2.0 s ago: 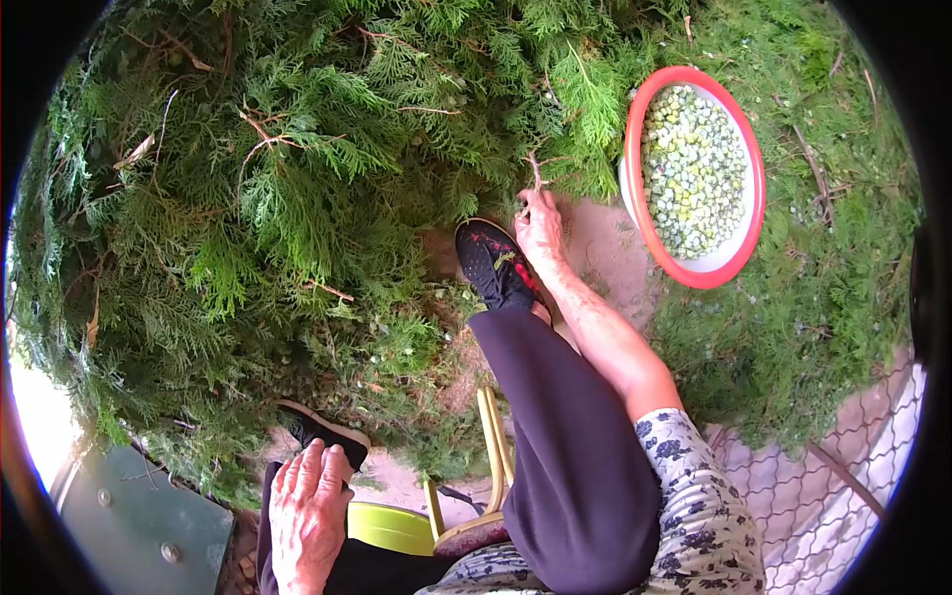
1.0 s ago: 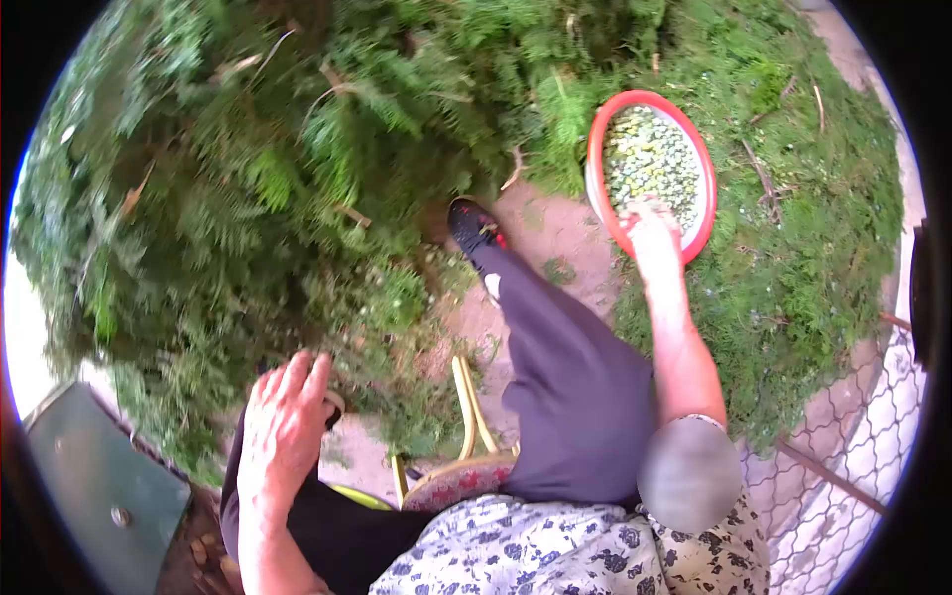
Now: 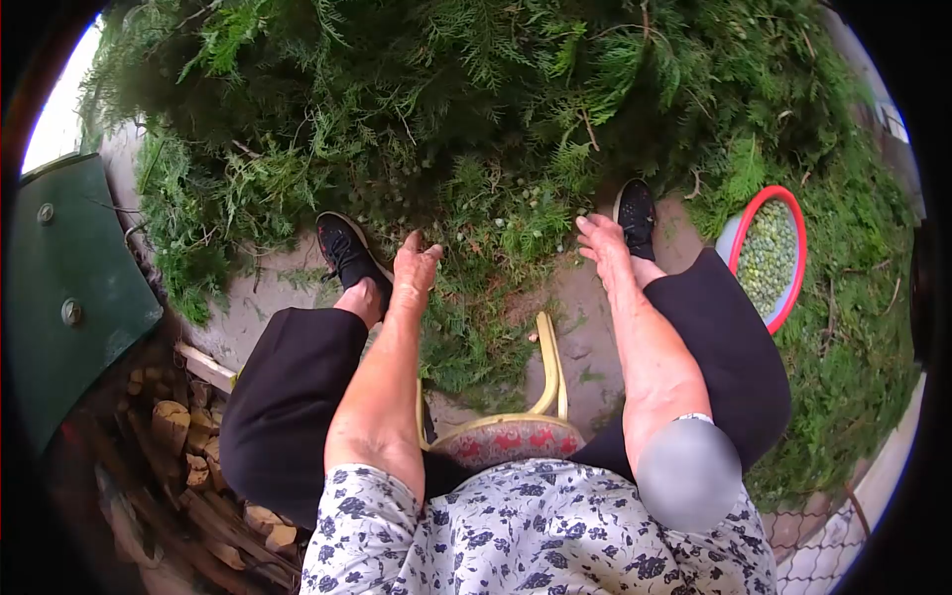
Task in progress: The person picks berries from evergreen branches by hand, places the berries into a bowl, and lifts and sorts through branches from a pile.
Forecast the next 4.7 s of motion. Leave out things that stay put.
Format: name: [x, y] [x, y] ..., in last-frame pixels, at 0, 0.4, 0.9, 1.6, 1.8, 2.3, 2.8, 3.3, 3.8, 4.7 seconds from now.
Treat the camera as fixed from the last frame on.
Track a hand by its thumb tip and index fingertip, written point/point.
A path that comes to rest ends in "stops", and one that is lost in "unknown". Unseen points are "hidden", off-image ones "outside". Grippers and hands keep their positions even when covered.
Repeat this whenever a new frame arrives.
bunch of evergreen branches with berries: [528, 226] [528, 226] [483, 191] [562, 193] [534, 204] [515, 138] [415, 61] [324, 62] [369, 56] [342, 112]
left hand: [439, 245]/[416, 233] [413, 192]/[380, 206] [477, 160]/[458, 165] [540, 278]/[523, 235] [495, 270]/[481, 231] [447, 336]/[437, 221] [369, 81]/[401, 77] [253, 44]/[308, 29] [343, 39]/[364, 32] [319, 85]/[349, 52]
right hand: [576, 218]/[588, 217] [528, 179]/[539, 199] [488, 156]/[505, 167] [564, 251]/[555, 229] [550, 266]/[556, 235] [615, 315]/[607, 259] [474, 285]/[432, 185] [824, 94]/[766, 71] [627, 88]/[573, 57] [744, 29]/[718, 2]

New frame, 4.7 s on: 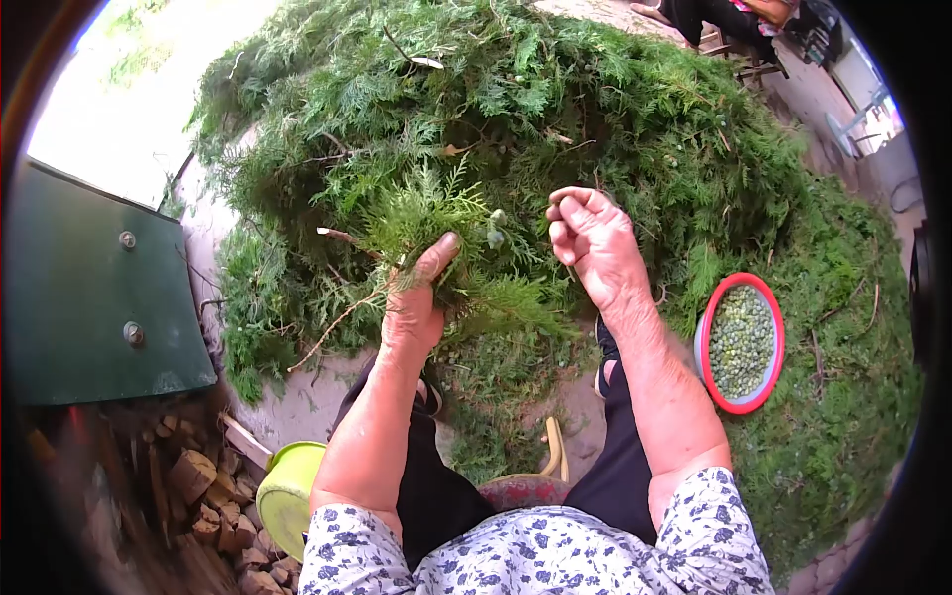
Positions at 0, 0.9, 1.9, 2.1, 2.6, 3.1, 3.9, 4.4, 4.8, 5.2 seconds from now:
bunch of evergreen branches with berries: [439, 250] [453, 249] [476, 247] [477, 251] [471, 268] [474, 264] [460, 262] [462, 277] [445, 282] [445, 283]
handful of green berries: hidden hidden hidden hidden hidden hidden [517, 267] [568, 246] [562, 255] [556, 266]
left hand: [442, 239]/[445, 228] [464, 247]/[458, 231] [496, 259]/[486, 244] [507, 261]/[499, 248] [492, 255]/[489, 249] [501, 269]/[497, 252] [480, 256]/[484, 255] [467, 255]/[471, 248] [485, 288]/[485, 257] [494, 295]/[490, 270]
right hand: [567, 201]/[557, 195] [510, 261]/[501, 226] [521, 247]/[515, 240] [523, 261]/[520, 242] [509, 286]/[505, 272] [515, 283]/[508, 263] [522, 263]/[502, 249] [568, 218]/[556, 217] [545, 237]/[538, 230] [516, 285]/[511, 262]

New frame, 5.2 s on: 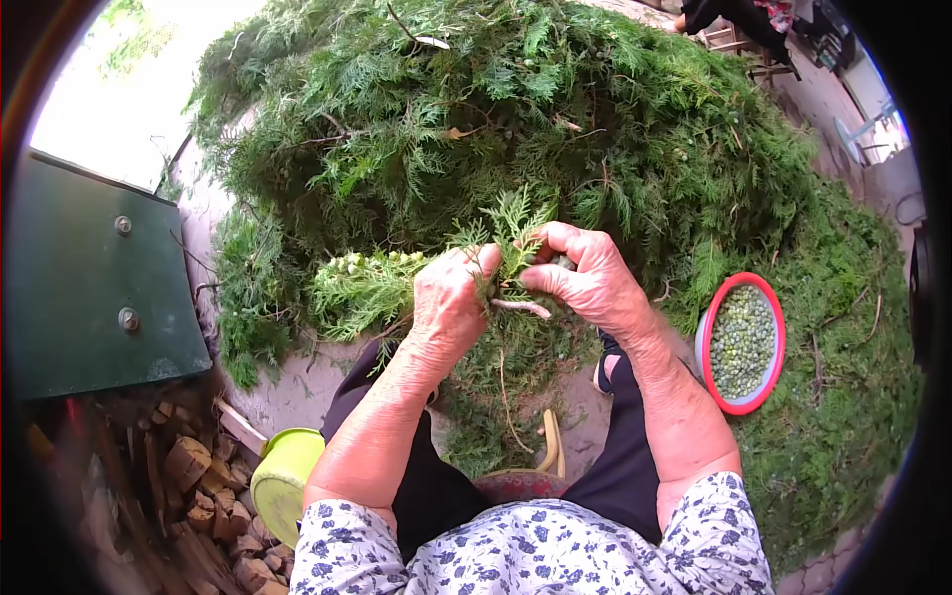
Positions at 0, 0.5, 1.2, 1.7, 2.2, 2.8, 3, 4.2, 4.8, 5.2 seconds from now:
bunch of evergreen branches with berries: [446, 275] [460, 278] [468, 284] [445, 288] [456, 286] [465, 288] [495, 292] [455, 360] [426, 373] [485, 430]
handful of green berries: [565, 262] [588, 260] [587, 270] [586, 278] hidden hidden hidden [618, 459] [739, 378] hidden
left hand: [498, 289]/[494, 262] [507, 312]/[501, 262] [520, 309]/[516, 261] [508, 297]/[495, 257] [493, 298]/[498, 262] [502, 307]/[519, 262] [521, 309]/[539, 269] [437, 349]/[444, 337] [377, 365]/[390, 353] [465, 411]/[469, 412]
right hand: [523, 281]/[517, 256] [571, 220]/[563, 226] [534, 266]/[536, 265] [570, 236]/[557, 239] [519, 300]/[508, 277] [527, 314]/[526, 298] [556, 320]/[560, 304] [628, 432]/[608, 424] [751, 356]/[746, 354] [801, 378]/[800, 373]

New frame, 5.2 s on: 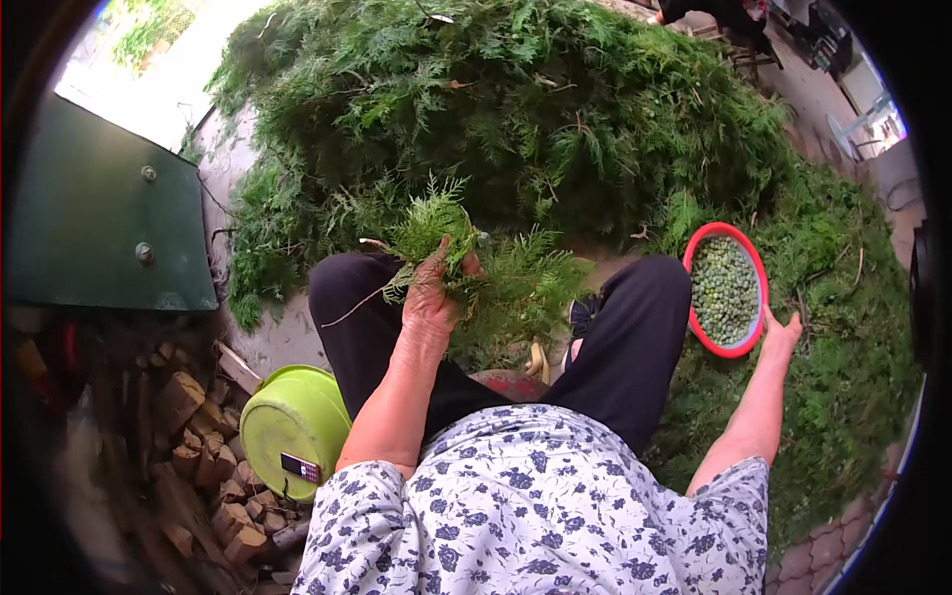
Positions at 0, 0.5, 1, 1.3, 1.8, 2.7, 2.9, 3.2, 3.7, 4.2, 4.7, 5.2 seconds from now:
bunch of evergreen branches with berries: [464, 260] [488, 264] [482, 260] [480, 265] [485, 250] [451, 273] [450, 280] [432, 280] [419, 280] [409, 285] [418, 284] [422, 291]
handful of green berries: hidden hidden hidden hidden hidden hidden hidden hidden hidden [559, 297] [558, 308] [519, 305]
left hand: [448, 237]/[452, 244] [488, 253]/[494, 245] [509, 263]/[501, 242] [472, 237]/[474, 238] [433, 219]/[440, 227] [383, 245]/[411, 218] [377, 243]/[408, 215] [366, 220]/[394, 219] [310, 265]/[351, 274] [294, 278]/[332, 273] [313, 297]/[353, 283] [333, 310]/[376, 298]
right hand: [783, 309]/[783, 308] [555, 262]/[554, 239] [532, 266]/[526, 261] [592, 223]/[591, 206] [707, 243]/[705, 232] [632, 233]/[629, 231] [583, 254]/[575, 247] [540, 297]/[535, 275] [579, 281]/[570, 273] [544, 300]/[547, 290] [563, 279]/[550, 285] [491, 314]/[503, 289]

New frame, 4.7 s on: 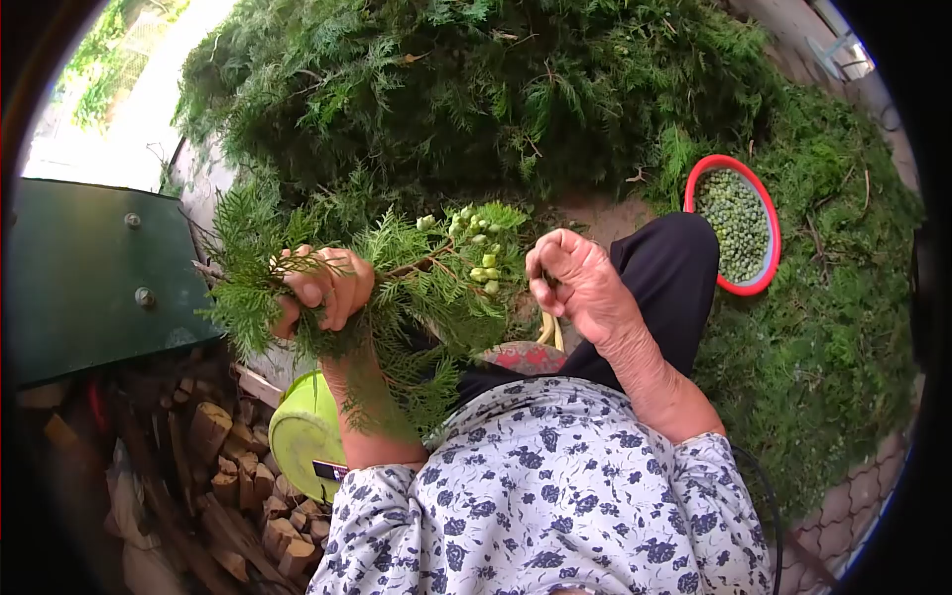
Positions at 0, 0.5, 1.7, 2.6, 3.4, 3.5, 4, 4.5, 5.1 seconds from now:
bunch of evergreen branches with berries: [379, 283] [384, 290] [369, 281] [381, 285] [377, 281] [379, 280] [396, 278] [412, 273] [410, 266]
handful of green berries: [549, 277] [505, 280] [536, 255] hidden hidden hidden hidden hidden [565, 269]
left hand: [276, 319]/[307, 298] [295, 330]/[334, 309] [245, 299]/[281, 302] [269, 304]/[298, 294] [271, 284]/[300, 277] [277, 290]/[310, 280] [297, 279]/[336, 270] [322, 279]/[364, 263] [314, 229]/[349, 231]
right hand: [549, 243]/[537, 252] [474, 297]/[485, 265] [547, 243]/[535, 239] [488, 278]/[484, 277] [484, 288]/[481, 267] [484, 282]/[481, 261] [496, 271]/[486, 269] [509, 263]/[495, 253] [570, 236]/[547, 253]

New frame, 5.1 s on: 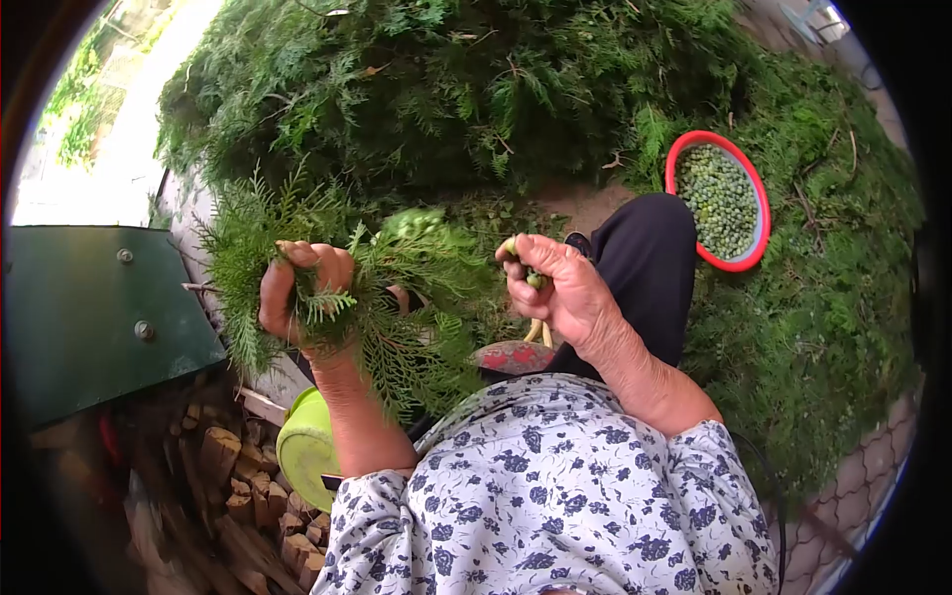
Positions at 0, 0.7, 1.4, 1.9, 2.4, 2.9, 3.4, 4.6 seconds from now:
bunch of evergreen branches with berries: [364, 286] [419, 271] [387, 248] [435, 238] [451, 208] [457, 191] [430, 189] [424, 231]
left hand: [272, 261]/[302, 259] [311, 240]/[333, 226] [327, 209]/[353, 202] [466, 261]/[459, 231] [491, 281]/[502, 246] [432, 269]/[443, 248] [405, 192]/[445, 186] [443, 266]/[440, 252]
right hand: [529, 235]/[509, 255] [744, 192]/[761, 183] [509, 321]/[467, 344] [456, 205]/[429, 221] [487, 225]/[480, 222] [463, 203]/[465, 204] [445, 215]/[426, 192] [458, 170]/[464, 156]

